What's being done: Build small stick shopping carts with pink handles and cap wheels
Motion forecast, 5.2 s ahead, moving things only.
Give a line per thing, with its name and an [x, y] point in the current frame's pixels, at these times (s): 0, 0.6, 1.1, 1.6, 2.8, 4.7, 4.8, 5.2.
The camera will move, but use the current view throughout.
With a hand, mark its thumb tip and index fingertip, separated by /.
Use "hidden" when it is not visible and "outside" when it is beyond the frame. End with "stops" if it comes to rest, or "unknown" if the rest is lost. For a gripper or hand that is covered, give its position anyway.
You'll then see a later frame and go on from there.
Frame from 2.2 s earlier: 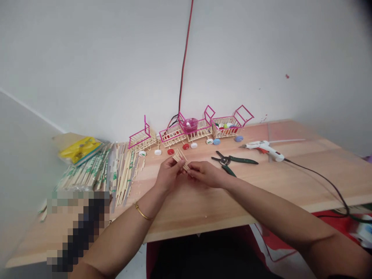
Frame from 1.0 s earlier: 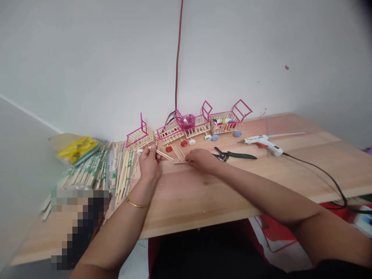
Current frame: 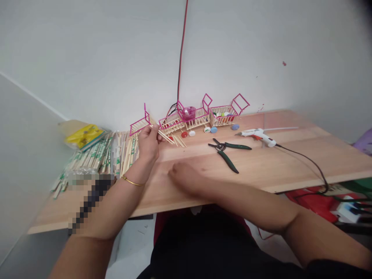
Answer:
wooden stick offcut: [174, 173] [160, 217] hidden hidden hidden hidden hidden hidden
left hand: [158, 122]/[157, 129] [163, 122]/[161, 130] [148, 130]/[147, 136] [149, 132]/[148, 137] [180, 144]/[176, 144] [181, 143]/[182, 145] unknown
right hand: [174, 177]/[173, 178] [182, 214]/[178, 216] [192, 163]/[187, 163] [189, 156]/[186, 155] [198, 142]/[196, 143] [199, 152]/[197, 153] [200, 152]/[198, 153] [198, 149]/[196, 150]

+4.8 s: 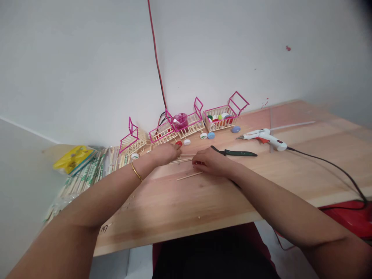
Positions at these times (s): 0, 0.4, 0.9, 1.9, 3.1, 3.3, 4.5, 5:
short wooden stick: hidden hidden [174, 174] [168, 172] [169, 167] [172, 167] [180, 172] [162, 166]
thin wooden stick: hidden hidden hidden [184, 164] [181, 164] [179, 161] [184, 171] [187, 165]
right hand: [196, 166]/[194, 167] [194, 161]/[192, 163] [193, 161]/[192, 163] [190, 175]/[190, 177] [190, 168]/[190, 169] [185, 170]/[182, 170] [184, 179]/[183, 181] [194, 172]/[197, 173]

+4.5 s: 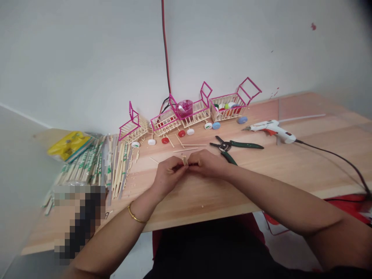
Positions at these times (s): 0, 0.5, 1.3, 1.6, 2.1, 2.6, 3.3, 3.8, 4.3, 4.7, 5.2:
long wooden stick: hidden hidden [188, 169] [191, 170] [192, 173] [193, 172] [194, 173] [196, 173] [192, 173] stops
short wooden stick: [184, 161] [165, 155] [179, 162] [180, 159] [182, 159] [182, 160] [181, 162] [180, 164] [181, 162] stops
left hand: [186, 166]/[186, 168] [171, 157]/[169, 150] [176, 164]/[175, 159] [181, 164]/[180, 163] [180, 166]/[182, 164] [180, 166]/[183, 164] [179, 166]/[181, 165] [175, 173]/[178, 173] [180, 176]/[182, 176] stops
right hand: [187, 169]/[186, 170] [198, 162]/[200, 164] [198, 165]/[195, 166] [197, 167]/[196, 170] [197, 170]/[198, 173] [201, 170]/[203, 173] [203, 170]/[205, 173] [201, 162]/[200, 164] [198, 173]/[199, 176] stops

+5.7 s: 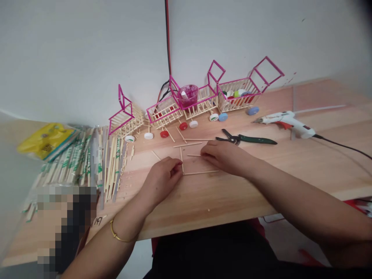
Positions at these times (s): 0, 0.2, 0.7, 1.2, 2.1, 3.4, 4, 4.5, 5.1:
long wooden stick: [196, 156] [194, 158] [193, 159] [200, 155] [200, 157] hidden [212, 161] stops
short wooden stick: [182, 160] [182, 160] [183, 160] [182, 161] [181, 162] [195, 165] [189, 159] [188, 157] [184, 151]
short wooden stick: [157, 156] [157, 156] [157, 156] [165, 164] hidden [195, 162] [197, 155] [197, 147] [188, 148]
left hand: [179, 171]/[183, 168] [179, 170]/[181, 172] [180, 170]/[183, 169] [165, 155]/[162, 161] [182, 156]/[175, 160] [203, 155]/[199, 157] [195, 151]/[190, 152] [191, 150]/[186, 151] [185, 145]/[183, 144]
right hand: [204, 156]/[202, 158] [201, 156]/[200, 160] [199, 158]/[197, 160] [206, 153]/[205, 154] [208, 154]/[207, 154] [204, 152]/[200, 146] [208, 145]/[207, 143] [213, 137]/[209, 137] [205, 165]/[201, 165]

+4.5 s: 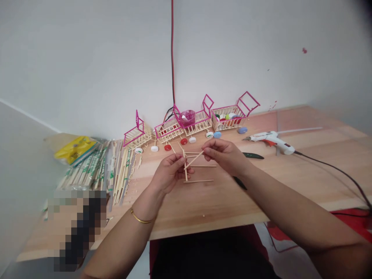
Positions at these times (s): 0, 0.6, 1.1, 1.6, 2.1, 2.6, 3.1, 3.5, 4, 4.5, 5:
short wooden stick: [185, 165] [183, 160] [183, 161] [181, 159] [184, 161] [180, 160] [177, 157] [175, 153] [178, 157] [193, 165] [196, 171]
short wooden stick: [195, 159] [186, 159] [186, 162] [184, 159] [186, 162] [182, 160] [179, 159] hidden hidden hidden [198, 171]
left hand: [188, 159]/[185, 161] [183, 155]/[182, 155] [186, 159]/[177, 158] [187, 159]/[184, 154] [186, 160]/[188, 160] [182, 155]/[181, 154] [179, 156]/[181, 157] [181, 159]/[182, 160] [181, 159]/[184, 160] [195, 167]/[198, 167] [200, 167]/[203, 169]
right hand: [204, 150]/[203, 150] [198, 171]/[194, 170] [194, 176]/[192, 171] [194, 175]/[193, 178] [192, 175]/[190, 175] [194, 169]/[194, 168] [196, 166]/[196, 164] [197, 164]/[196, 163] [196, 162]/[196, 162] [194, 167]/[192, 163] [196, 160]/[199, 162]

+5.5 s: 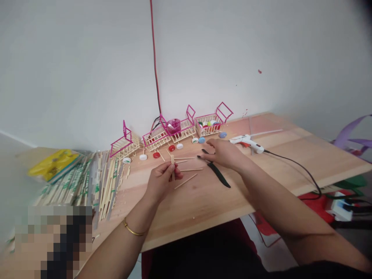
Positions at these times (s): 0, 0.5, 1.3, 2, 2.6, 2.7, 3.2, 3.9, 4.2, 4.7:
green-handled cutting pliers: [213, 164] [214, 161] [175, 163] [182, 163] [186, 165] [187, 164] [184, 171] [187, 174] [196, 152] [218, 157]
short wooden stick: [173, 167] [172, 169] hidden hidden hidden hidden hidden hidden [169, 161] [161, 165]
short wooden stick: [174, 167] [173, 168] hidden hidden hidden hidden hidden hidden [171, 162] [164, 165]
left hand: [176, 165]/[178, 167] [175, 165]/[176, 168] [177, 168]/[181, 175] [177, 167]/[179, 175] [179, 167]/[183, 170] [179, 166]/[183, 171] [179, 173]/[182, 179] [182, 179]/[184, 186] [172, 167]/[175, 171] [162, 158]/[162, 158]
right hand: [202, 156]/[206, 147] [219, 166]/[218, 155] [197, 177]/[181, 163] [191, 172]/[181, 159] [191, 171]/[186, 165] [192, 170]/[187, 165] [192, 179]/[183, 174] [197, 179]/[190, 172] [203, 159]/[199, 153] [215, 161]/[218, 152]

